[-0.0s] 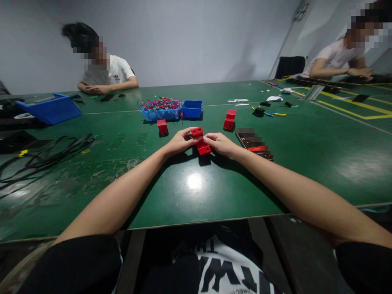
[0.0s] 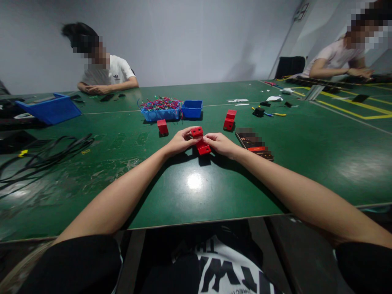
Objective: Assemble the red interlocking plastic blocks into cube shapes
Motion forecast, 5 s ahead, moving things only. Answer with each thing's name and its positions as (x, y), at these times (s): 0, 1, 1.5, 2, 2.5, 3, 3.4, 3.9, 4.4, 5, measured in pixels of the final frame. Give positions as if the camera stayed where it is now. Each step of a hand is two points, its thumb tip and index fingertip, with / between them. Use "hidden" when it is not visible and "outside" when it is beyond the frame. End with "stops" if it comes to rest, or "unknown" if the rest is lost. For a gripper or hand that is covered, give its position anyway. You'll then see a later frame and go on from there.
red U-shaped plastic block: (200, 141) (196, 134) (199, 133) (199, 132) (202, 138) (207, 145) (204, 141) (195, 133) (199, 133) (198, 135)
left hand: (200, 140)/(202, 129) (197, 130)/(195, 131) (200, 140)/(194, 131) (201, 138)/(195, 132) (206, 147)/(200, 133) (205, 154)/(206, 137) (205, 150)/(204, 134) (198, 132)/(193, 125) (202, 141)/(194, 125) (194, 137)/(194, 131)
right hand: (200, 139)/(202, 145) (201, 134)/(201, 132) (209, 125)/(206, 130) (202, 134)/(203, 132) (199, 154)/(197, 139) (199, 156)/(198, 141) (199, 153)/(197, 142) (197, 145)/(199, 137) (205, 125)/(205, 136) (199, 153)/(197, 135)

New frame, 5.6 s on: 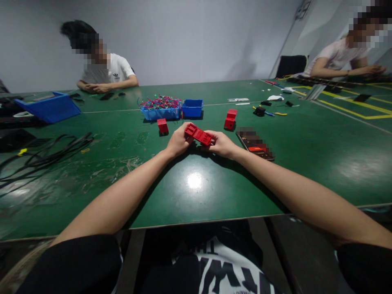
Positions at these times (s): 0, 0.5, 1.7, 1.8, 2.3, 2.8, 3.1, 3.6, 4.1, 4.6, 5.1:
left hand: (194, 137)/(195, 129) (196, 138)/(195, 128) (200, 138)/(193, 125) (196, 136)/(191, 126) (195, 140)/(190, 135) (200, 149)/(201, 138) (198, 150)/(199, 145) (200, 151)/(201, 142) (199, 138)/(196, 130) (197, 132)/(197, 129) (202, 135)/(199, 128)
right hand: (200, 151)/(197, 137) (200, 140)/(203, 128) (202, 136)/(204, 130) (201, 140)/(204, 128) (200, 149)/(198, 131) (199, 142)/(204, 135) (197, 150)/(200, 135) (196, 148)/(202, 139) (200, 145)/(203, 132) (203, 146)/(198, 142) (201, 141)/(208, 138)

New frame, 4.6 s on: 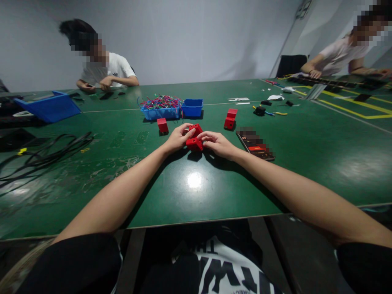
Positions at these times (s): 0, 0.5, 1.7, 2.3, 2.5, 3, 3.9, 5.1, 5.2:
red U-shaped plastic block: (195, 138) (202, 139) (204, 137) (203, 137) (203, 137) (203, 137) (203, 137) (201, 132) (201, 133)
left hand: (197, 131)/(197, 129) (202, 134)/(199, 128) (201, 138)/(200, 139) (200, 134)/(201, 139) (199, 133)/(200, 140) (199, 133)/(201, 138) (200, 133)/(200, 141) (202, 137)/(196, 128) (202, 136)/(196, 127)
right hand: (202, 145)/(198, 141) (201, 140)/(207, 137) (204, 136)/(203, 126) (202, 138)/(202, 126) (202, 138)/(201, 126) (202, 139)/(201, 125) (202, 141)/(201, 127) (202, 140)/(204, 131) (202, 141)/(204, 131)

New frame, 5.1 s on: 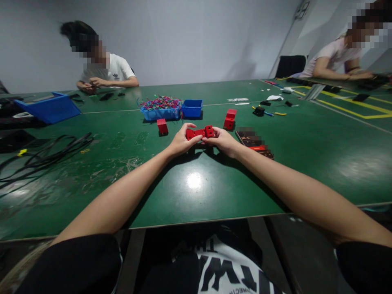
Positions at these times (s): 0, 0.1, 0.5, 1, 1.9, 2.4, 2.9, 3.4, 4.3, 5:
red U-shaped plastic block: (200, 133) (200, 133) (199, 135) (200, 135) (202, 132) (207, 138) (206, 141) stops
left hand: (202, 138)/(196, 128) (202, 137)/(195, 128) (201, 135)/(193, 129) (204, 139)/(197, 132) (203, 141)/(199, 127) (204, 144)/(204, 133) (203, 146)/(204, 136) (199, 145)/(200, 132) (197, 139)/(198, 131) (201, 148)/(201, 130)
right hand: (201, 140)/(203, 132) (201, 141)/(204, 132) (201, 146)/(201, 135) (202, 129)/(205, 132) (203, 135)/(207, 130) (203, 139)/(204, 132) (203, 138)/(205, 133) (204, 139)/(207, 134) (205, 139)/(209, 133) (201, 134)/(206, 133)

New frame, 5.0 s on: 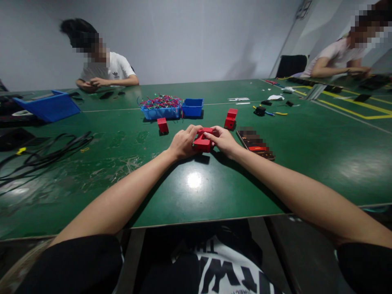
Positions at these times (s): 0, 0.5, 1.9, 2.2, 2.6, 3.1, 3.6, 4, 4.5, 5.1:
red U-shaped plastic block: (163, 126) (163, 126) (163, 126) (163, 126) (163, 126) (163, 126) (163, 126) (164, 126) (166, 126) (185, 131)
left hand: (202, 148)/(202, 130) (200, 133)/(196, 144) (202, 138)/(203, 133) (202, 137)/(199, 142) (201, 138)/(197, 146) (184, 126)/(183, 130) (162, 128)/(153, 110) (172, 129)/(167, 118) (171, 129)/(169, 119) (188, 137)/(191, 127)
right hand: (203, 134)/(207, 133) (202, 134)/(208, 132) (202, 137)/(204, 138) (202, 134)/(208, 141) (201, 136)/(205, 141) (202, 138)/(203, 142) (201, 139)/(202, 142) (202, 139)/(202, 142) (202, 139)/(202, 142) (205, 132)/(206, 136)

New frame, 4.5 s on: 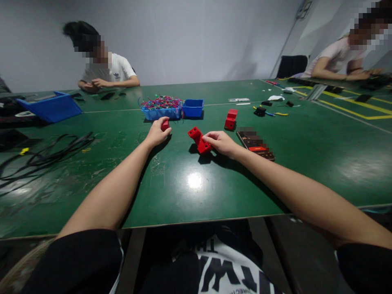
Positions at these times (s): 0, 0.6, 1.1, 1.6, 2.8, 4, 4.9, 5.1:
red U-shaped plastic block: (199, 140) (205, 134) (209, 132) (210, 129) (200, 138) (196, 140) (199, 139) (196, 139)
red U-shaped plastic block: (165, 126) (184, 131) (194, 136) (197, 140) (186, 136) (189, 136) (207, 136) (206, 135)
left hand: (171, 129)/(169, 119) (188, 137)/(190, 127) (200, 142)/(198, 133) (197, 143)/(200, 139) (189, 129)/(187, 128) (198, 130)/(197, 132) stops
right hand: (201, 139)/(202, 142) (204, 132)/(205, 136) (208, 128)/(211, 133) (210, 126)/(213, 132) (200, 135)/(201, 135) (199, 139)/(199, 140) (205, 130)/(205, 135) (203, 136)/(206, 133)

